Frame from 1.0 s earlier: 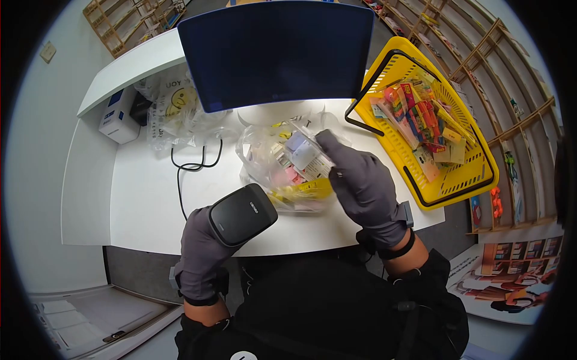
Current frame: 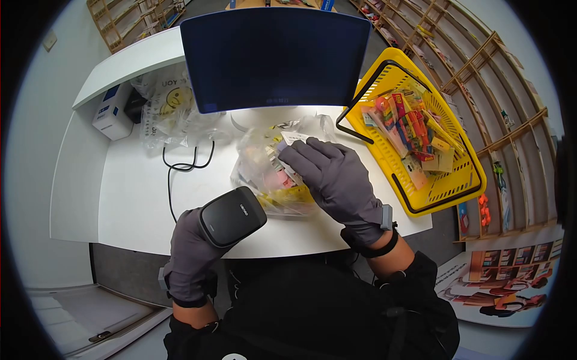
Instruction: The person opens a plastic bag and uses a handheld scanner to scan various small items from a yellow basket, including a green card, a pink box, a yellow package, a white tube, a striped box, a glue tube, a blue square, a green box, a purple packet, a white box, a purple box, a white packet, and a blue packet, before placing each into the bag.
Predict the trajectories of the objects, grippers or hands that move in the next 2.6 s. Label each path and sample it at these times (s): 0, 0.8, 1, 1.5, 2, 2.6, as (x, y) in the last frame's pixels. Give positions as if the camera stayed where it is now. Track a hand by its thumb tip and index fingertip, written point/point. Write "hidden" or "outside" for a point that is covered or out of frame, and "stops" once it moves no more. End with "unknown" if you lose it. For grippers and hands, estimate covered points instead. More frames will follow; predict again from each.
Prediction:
black handheld barcode scanner: (233, 217) (233, 213) (222, 207) (232, 141) (215, 171) (202, 202)
clear packet with white backing card: (292, 153) (305, 151) (311, 164) stops
clear plastic bag of items: (273, 173) (273, 173) (273, 173) (300, 169) (297, 169) (294, 168)
left hand: (240, 232)/(234, 218) (239, 231)/(237, 216) (235, 221)/(229, 201) (248, 169)/(262, 160) (240, 191)/(247, 178) (215, 223)/(208, 208)
right hand: (308, 174)/(287, 151) (310, 194)/(300, 159) (328, 155)/(345, 112) (345, 135)/(351, 104) (368, 141)/(374, 113) (385, 150)/(410, 134)

